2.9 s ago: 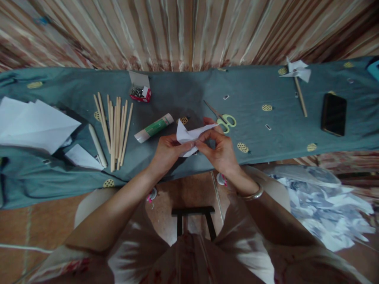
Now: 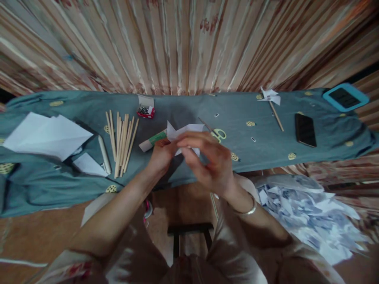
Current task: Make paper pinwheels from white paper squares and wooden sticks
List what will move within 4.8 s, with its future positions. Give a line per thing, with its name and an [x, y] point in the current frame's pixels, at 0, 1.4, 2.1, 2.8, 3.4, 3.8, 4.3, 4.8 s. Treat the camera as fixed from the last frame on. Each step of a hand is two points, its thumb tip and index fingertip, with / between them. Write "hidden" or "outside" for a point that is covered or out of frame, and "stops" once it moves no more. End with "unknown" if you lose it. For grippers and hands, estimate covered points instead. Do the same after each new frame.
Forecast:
white paper pinwheel head: hidden [188, 139] [189, 142] [190, 145] stops
right hand: [180, 155]/[170, 153] [199, 138]/[199, 138] [195, 142]/[199, 145] [195, 151]/[197, 150] [197, 153]/[197, 152] [198, 150]/[198, 153] stops

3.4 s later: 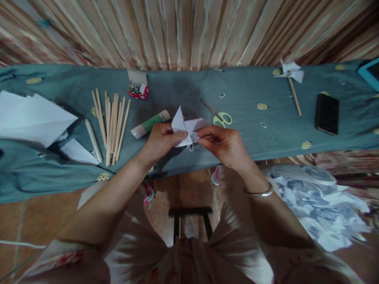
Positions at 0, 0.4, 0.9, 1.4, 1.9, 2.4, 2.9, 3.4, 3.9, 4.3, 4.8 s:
right hand: [196, 140]/[196, 139] [198, 137]/[197, 140] [198, 136]/[197, 137] [196, 136]/[196, 137] [196, 135]/[196, 137] [196, 135]/[196, 137] [197, 135]/[196, 137] [200, 128]/[203, 125] [189, 133]/[193, 133] [189, 132]/[191, 135] [193, 128]/[197, 135]

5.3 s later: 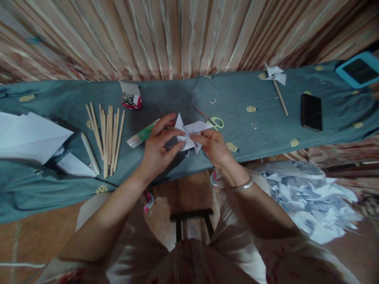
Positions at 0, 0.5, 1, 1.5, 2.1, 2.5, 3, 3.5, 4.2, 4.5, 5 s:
left hand: [186, 143]/[183, 133] [181, 140]/[181, 140] [186, 141]/[177, 121] [187, 140]/[184, 140] [189, 147]/[186, 135] [186, 142]/[185, 143] [182, 138]/[182, 142] stops
right hand: [187, 136]/[191, 141] [185, 138]/[190, 142] [186, 135]/[190, 138] [183, 137]/[189, 142] [188, 131]/[193, 136] [185, 132]/[190, 138] [182, 135]/[188, 142] [181, 137]/[185, 142] [181, 139]/[184, 142] stops

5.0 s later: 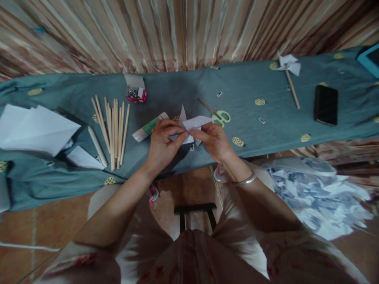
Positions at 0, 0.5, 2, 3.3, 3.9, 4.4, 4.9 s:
white paper pinwheel head: [191, 129] [190, 128] [180, 123] [138, 113] [70, 98] [65, 94] [65, 94]
left hand: [187, 133]/[187, 135] [190, 131]/[189, 129] [181, 127]/[180, 125] [141, 117]/[140, 118] [74, 100]/[76, 108] [68, 93]/[73, 104] [72, 93]/[73, 105]
right hand: [186, 131]/[188, 132] [188, 128]/[193, 132] [182, 129]/[185, 128] [178, 125]/[181, 127] [136, 90]/[136, 95] [136, 93]/[138, 95] [140, 88]/[139, 92]

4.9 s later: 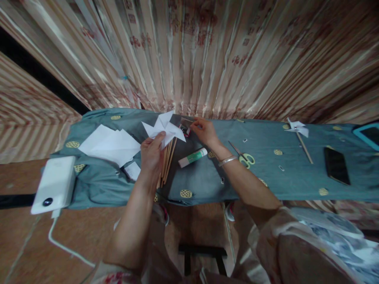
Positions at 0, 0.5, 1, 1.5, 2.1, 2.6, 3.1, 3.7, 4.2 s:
white paper pinwheel head: [164, 130] [201, 143] [210, 145] [208, 143] [211, 144] [213, 147] [216, 151] [219, 154] [219, 156]
small metal thumbtack: [191, 126] [218, 160] [226, 158] [218, 158] [218, 168] [221, 171] [225, 171] [223, 172] [226, 173]
left hand: [169, 130]/[164, 136] [205, 145]/[200, 144] [213, 148]/[208, 146] [212, 147]/[207, 146] [214, 148]/[210, 147] [216, 150]/[213, 149] [219, 154]/[215, 153] [221, 158]/[217, 157] [220, 159]/[217, 158]
right hand: [191, 126]/[190, 129] [218, 162]/[217, 163] [228, 161]/[223, 160] [219, 160]/[214, 160] [219, 170]/[216, 173] [223, 174]/[220, 176] [228, 174]/[225, 176] [223, 174]/[222, 175] [228, 177]/[222, 179]

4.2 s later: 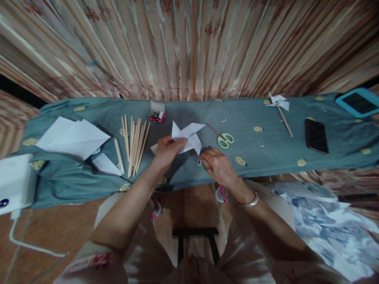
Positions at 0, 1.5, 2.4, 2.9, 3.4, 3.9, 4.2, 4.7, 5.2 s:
white paper pinwheel head: [187, 137] [195, 144] [195, 144] [194, 144] [195, 145] [195, 144] [194, 143] [192, 142] [193, 140]
small metal thumbtack: [201, 156] [197, 148] [198, 148] [198, 149] [197, 149] hidden hidden hidden hidden
left hand: [188, 140]/[186, 140] [199, 149]/[196, 148] [199, 149]/[196, 148] [200, 150]/[196, 149] [198, 150]/[195, 148] [203, 149]/[196, 146] [201, 148]/[195, 146] [200, 145]/[195, 144] [198, 144]/[194, 143]
right hand: [203, 159]/[199, 162] [199, 150]/[200, 150] [200, 151]/[201, 150] [200, 151]/[201, 150] [199, 150]/[200, 151] [199, 148]/[199, 150] [198, 148]/[200, 149] [197, 144]/[198, 139] [196, 143]/[196, 144]

